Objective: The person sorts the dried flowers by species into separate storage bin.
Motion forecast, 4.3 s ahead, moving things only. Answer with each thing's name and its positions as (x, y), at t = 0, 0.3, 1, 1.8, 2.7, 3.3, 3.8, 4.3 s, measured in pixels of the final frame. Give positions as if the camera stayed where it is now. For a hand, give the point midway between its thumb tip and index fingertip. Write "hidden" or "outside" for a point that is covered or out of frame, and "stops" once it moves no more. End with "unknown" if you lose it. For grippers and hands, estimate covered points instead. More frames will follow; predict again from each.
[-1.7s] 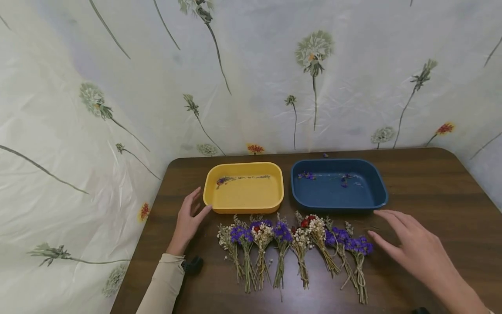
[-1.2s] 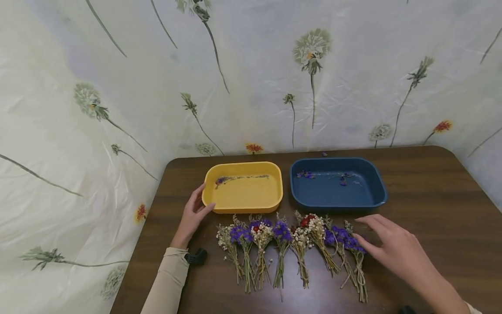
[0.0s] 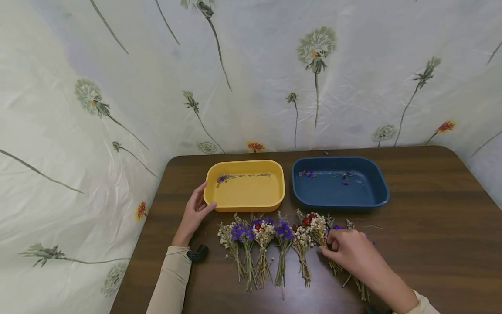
white and red dried flower bunch: (320, 235) (320, 237) (319, 236) (320, 235) (307, 223) (289, 203) (272, 188) (259, 182)
right hand: (331, 246) (329, 246) (330, 247) (327, 244) (315, 232) (300, 210) (285, 195) (273, 187)

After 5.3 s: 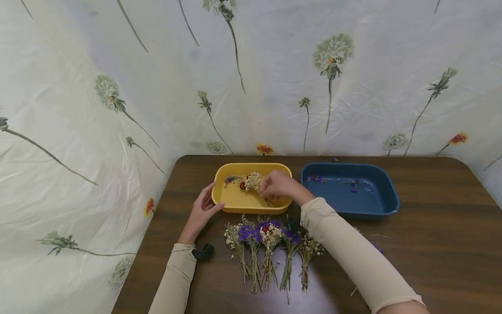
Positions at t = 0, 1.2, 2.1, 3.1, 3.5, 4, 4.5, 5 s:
right hand: (270, 194) (272, 192) (280, 214) (281, 250) (280, 258) (276, 255) (277, 256) (281, 256)

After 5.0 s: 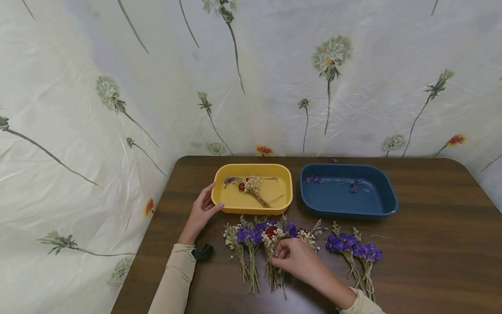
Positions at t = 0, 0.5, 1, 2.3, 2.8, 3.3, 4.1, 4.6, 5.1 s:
white and red dried flower bunch: (271, 249) (268, 251) (268, 244) (271, 200) (265, 191) (264, 183) (262, 188) stops
right hand: (281, 256) (281, 258) (282, 252) (288, 207) (281, 194) (277, 187) (277, 193) (278, 196) (277, 188)

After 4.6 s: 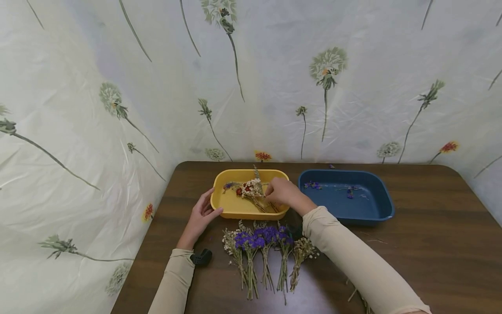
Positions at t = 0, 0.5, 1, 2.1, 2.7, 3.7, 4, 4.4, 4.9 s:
white and red dried flower bunch: (300, 257) (300, 257) (300, 257) (300, 257) (300, 255) (312, 251) (313, 248) (311, 244) (309, 244)
right hand: (277, 201) (275, 193) (282, 196) (313, 255) (310, 259) (320, 251) (322, 246) stops

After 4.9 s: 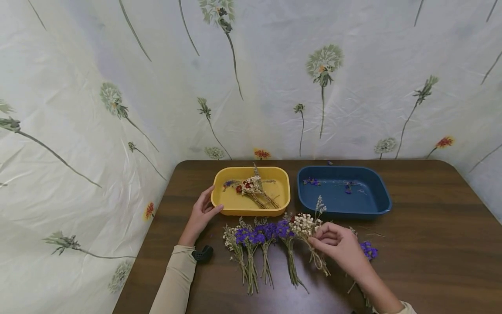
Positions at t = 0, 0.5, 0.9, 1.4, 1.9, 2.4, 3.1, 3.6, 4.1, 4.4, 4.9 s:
white and red dried flower bunch: (308, 239) (307, 236) (304, 232) (299, 221) (286, 202) (270, 194) (257, 194) (254, 198) stops
right hand: (319, 237) (317, 235) (316, 231) (311, 220) (298, 202) (284, 194) (269, 192) (267, 198) (268, 198) (266, 193) (259, 206)

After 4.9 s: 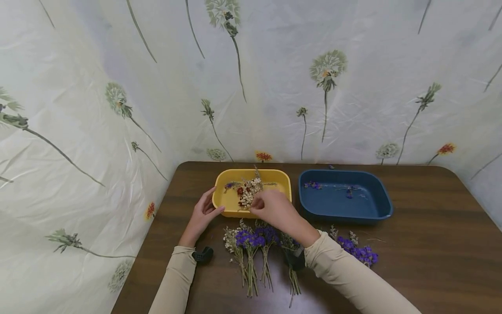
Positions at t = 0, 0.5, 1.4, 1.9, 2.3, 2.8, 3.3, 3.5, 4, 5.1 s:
white and red dried flower bunch: (237, 251) (237, 251) (234, 249) (234, 256) (234, 258) (236, 258) (238, 256) (241, 251) (245, 238) (246, 261)
right hand: (260, 208) (251, 242) (251, 260) (251, 263) (252, 263) (257, 263) (261, 259) (262, 255) (265, 243) (265, 255)

